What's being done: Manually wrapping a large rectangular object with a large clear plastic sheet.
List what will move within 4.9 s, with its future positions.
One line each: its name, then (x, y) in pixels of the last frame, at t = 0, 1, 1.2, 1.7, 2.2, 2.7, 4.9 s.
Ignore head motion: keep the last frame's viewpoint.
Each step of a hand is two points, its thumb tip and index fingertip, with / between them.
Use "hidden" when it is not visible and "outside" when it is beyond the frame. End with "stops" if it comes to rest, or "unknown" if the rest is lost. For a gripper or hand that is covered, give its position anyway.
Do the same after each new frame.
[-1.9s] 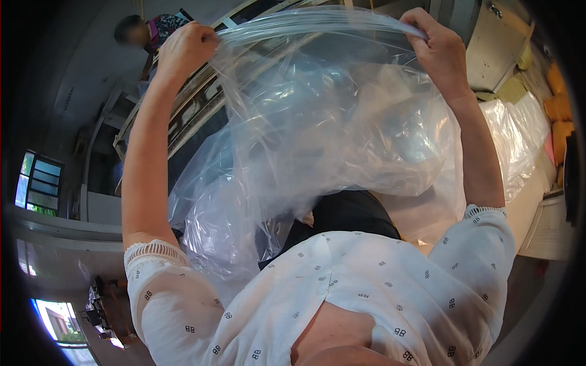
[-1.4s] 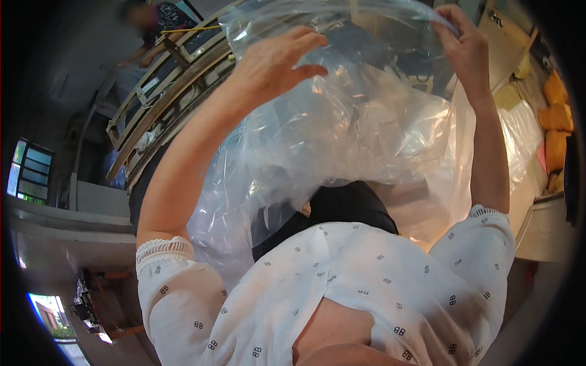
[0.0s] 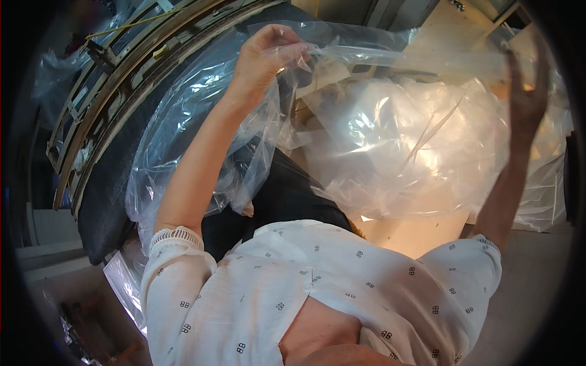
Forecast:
large clear plastic sheet: (394, 137) (379, 129) stops
large clear plastic sheet: hidden (211, 188) (202, 186) (197, 181) (217, 149) (243, 154) (282, 111)
left hand: (300, 51)/(294, 40) (193, 259)/(189, 252) (185, 256)/(182, 249) (182, 131)/(183, 123) (160, 82)/(162, 74) (264, 91)/(262, 85) (99, 187)/(97, 184)

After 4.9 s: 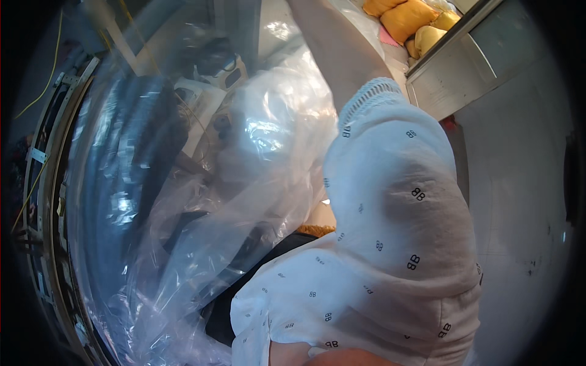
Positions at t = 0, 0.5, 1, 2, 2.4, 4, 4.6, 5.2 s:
large clear plastic sheet: (183, 183) (198, 227) (178, 284) (173, 289) (139, 246) (181, 260) (178, 262) (134, 301)
left hand: (102, 330)/(98, 328) outside outside/(113, 365) outside (109, 361)/(108, 358) outside outside outside
right hand: outside (146, 80)/(149, 67) (93, 107)/(94, 103) (196, 263)/(192, 262) unknown

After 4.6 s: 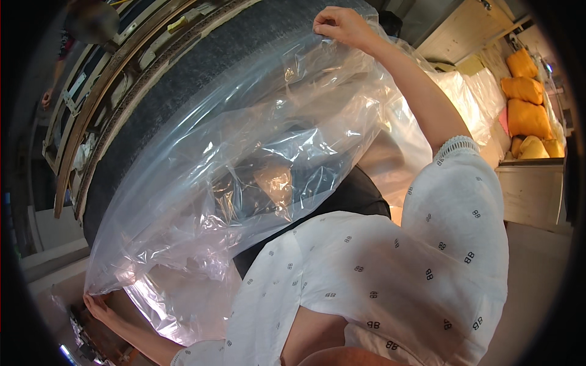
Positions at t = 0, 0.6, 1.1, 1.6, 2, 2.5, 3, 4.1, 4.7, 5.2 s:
large clear plastic sheet: (243, 165) (182, 170) (200, 152) (192, 148) (186, 156) (211, 134) (251, 122) (227, 152) (272, 114) (262, 134)
left hand: (86, 300)/(85, 298) (66, 260)/(66, 256) (76, 210)/(77, 210) (76, 209)/(77, 213) (75, 223)/(76, 219) (69, 253)/(71, 253) (191, 51)/(176, 40) (108, 328)/(109, 327) (90, 241)/(91, 242) (84, 228)/(85, 230)
right hand: (314, 28)/(315, 24) outside outside outside outside outside outside/(324, 4) (332, 23)/(340, 15) outside outside

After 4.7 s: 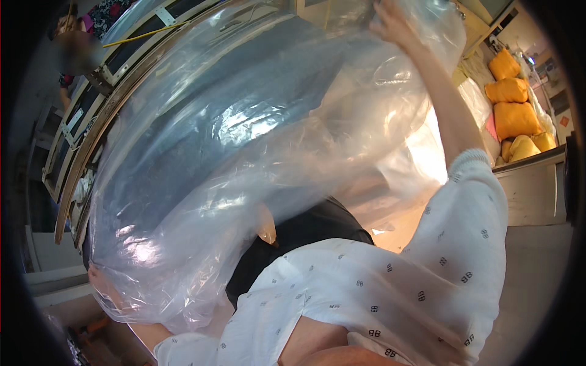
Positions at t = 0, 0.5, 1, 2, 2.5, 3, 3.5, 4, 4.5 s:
large clear plastic sheet: (256, 156) (250, 174) (229, 207) (234, 196) (271, 199) (240, 198) (237, 196) (235, 198) (240, 208)
left hand: (92, 265)/(92, 267) (86, 253)/(86, 255) (83, 252)/(84, 256) (85, 232)/(88, 230) (105, 212)/(106, 208) (88, 282)/(89, 282) (93, 277)/(92, 279) (92, 281)/(92, 280) (98, 334)/(97, 333)
right hand: (373, 19)/(376, 3) (318, 28)/(324, 22) (288, 180)/(292, 194) (366, 52)/(363, 43) (527, 59)/(531, 51) (331, 87)/(326, 61) (286, 49)/(286, 38) (285, 40)/(286, 38) (289, 65)/(291, 63)

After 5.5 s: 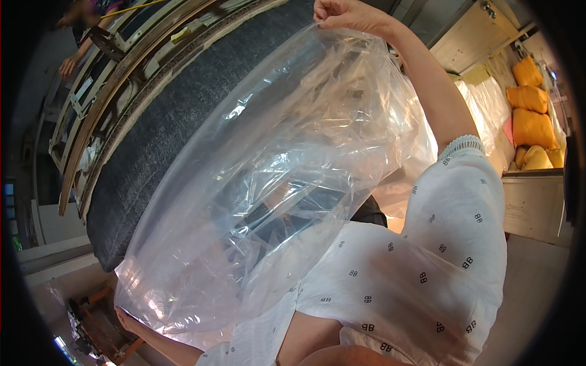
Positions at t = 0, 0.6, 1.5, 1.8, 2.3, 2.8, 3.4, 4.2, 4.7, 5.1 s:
large clear plastic sheet: (261, 188) (222, 164) (220, 156) (224, 146) (223, 140) (249, 163) (269, 171) (223, 184) (219, 189) (212, 186)
left hand: (113, 305)/(116, 304) (77, 278)/(77, 267) (80, 211)/(82, 215) (82, 214)/(84, 219) (82, 225)/(83, 229) (74, 212)/(70, 211) (207, 93)/(207, 97) (105, 221)/(109, 226) (98, 197)/(98, 200) (100, 201)/(100, 203)
right hand: (327, 33)/(324, 23) outside outside outside outside (353, 8)/(346, 12) (329, 32)/(326, 27) (335, 39)/(335, 30) (292, 174)/(280, 161) (322, 112)/(316, 118)

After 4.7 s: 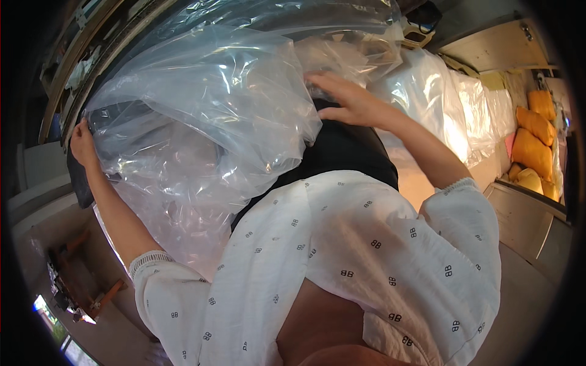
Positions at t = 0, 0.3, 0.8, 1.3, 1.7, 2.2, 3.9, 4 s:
large clear plastic sheet: (220, 119) (213, 113) (211, 101) (313, 75) (254, 89) (260, 82) (217, 81) (214, 78)
left hand: (81, 123)/(82, 127) (83, 127)/(83, 131) (83, 125)/(84, 131) (91, 86)/(96, 82) (86, 162)/(88, 163) (82, 159)/(82, 159) (76, 105)/(77, 115) (73, 107)/(75, 113)
right hand: (322, 104)/(310, 88) (386, 41)/(377, 46) (326, 93)/(322, 82) unknown

